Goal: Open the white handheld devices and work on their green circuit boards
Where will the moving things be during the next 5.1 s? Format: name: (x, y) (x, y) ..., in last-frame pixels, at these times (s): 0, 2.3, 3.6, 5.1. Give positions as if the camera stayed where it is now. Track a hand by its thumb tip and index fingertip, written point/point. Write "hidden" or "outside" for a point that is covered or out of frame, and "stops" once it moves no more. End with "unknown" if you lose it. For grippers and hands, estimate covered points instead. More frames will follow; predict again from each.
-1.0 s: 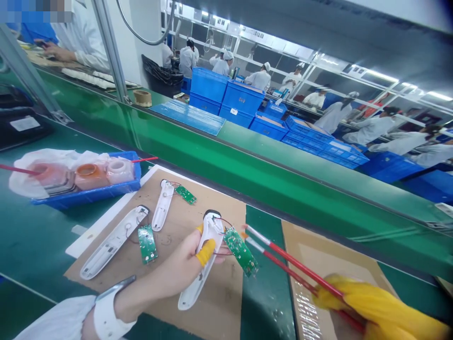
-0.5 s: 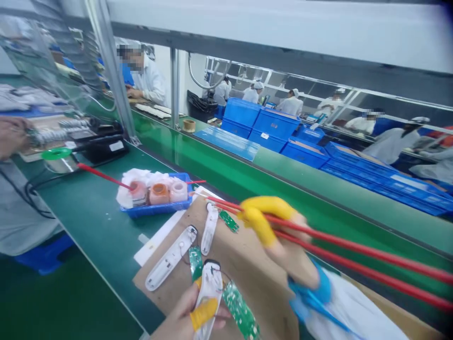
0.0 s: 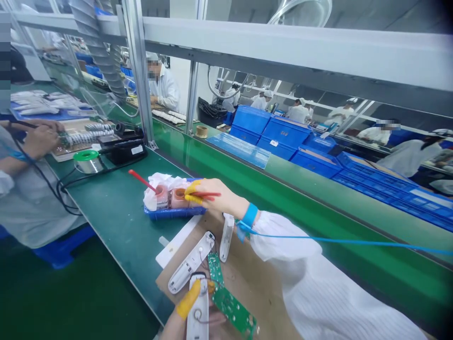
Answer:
pair of red brushes: (202, 195) (219, 199) stops
white handheld device with green circuit board: (198, 312) (342, 311) (366, 307) (310, 221)
white handheld device with green circuit board: (226, 237) (226, 237) (226, 237) (246, 243)
left hand: (201, 279)/(207, 290) (262, 289)/(275, 289) (294, 282)/(283, 297) (259, 226)/(257, 235)
right hand: (188, 196)/(186, 195) outside/(280, 300) outside (305, 215)/(307, 217)

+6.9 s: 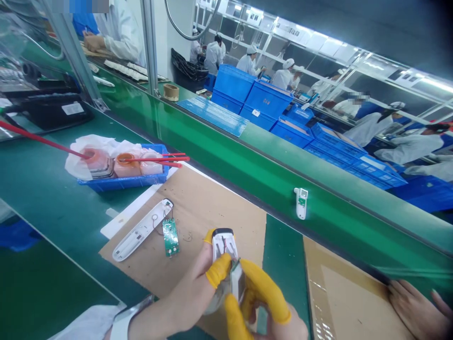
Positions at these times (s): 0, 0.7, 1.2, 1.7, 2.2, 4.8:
white handheld device with green circuit board: (225, 269) (229, 277) (223, 289) (223, 291) (225, 268) (295, 196)
white handheld device with green circuit board: (143, 230) (143, 230) (143, 230) (143, 230) (143, 230) (217, 267)
left hand: (231, 247)/(235, 245) (222, 277)/(242, 254) (218, 242)/(237, 245) (237, 245)/(240, 245) (231, 252)/(231, 249) (221, 237)/(225, 245)

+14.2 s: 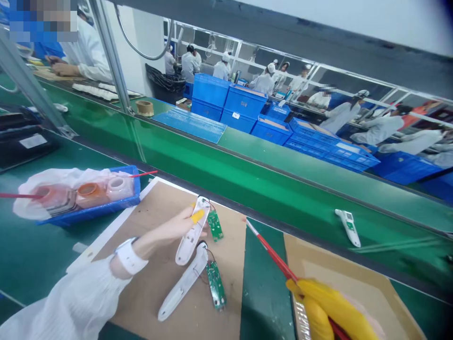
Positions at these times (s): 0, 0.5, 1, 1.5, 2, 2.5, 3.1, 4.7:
pair of red brushes: hidden hidden (272, 282) (168, 175) (103, 204) (100, 186) stops
white handheld device with green circuit board: (193, 231) (194, 273) (182, 274) (142, 274) (129, 285) (118, 319) (138, 338) (177, 300)
left hand: (214, 215)/(211, 216) (225, 260)/(215, 241) (213, 266)/(203, 237) (161, 256)/(163, 247) (137, 269)/(149, 262) (114, 272)/(150, 273) (154, 307)/(160, 325) (183, 285)/(190, 282)

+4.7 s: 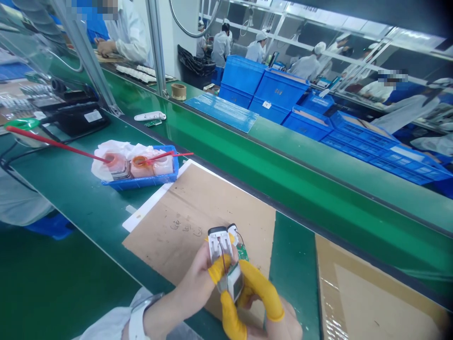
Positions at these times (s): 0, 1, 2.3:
white handheld device with green circuit board: (224, 266) (234, 275) (236, 280)
left hand: (238, 254)/(234, 254) (254, 323)/(249, 268) (224, 259)/(250, 260)
right hand: (239, 301)/(243, 272) (253, 296)/(250, 265) (248, 307)/(241, 262)

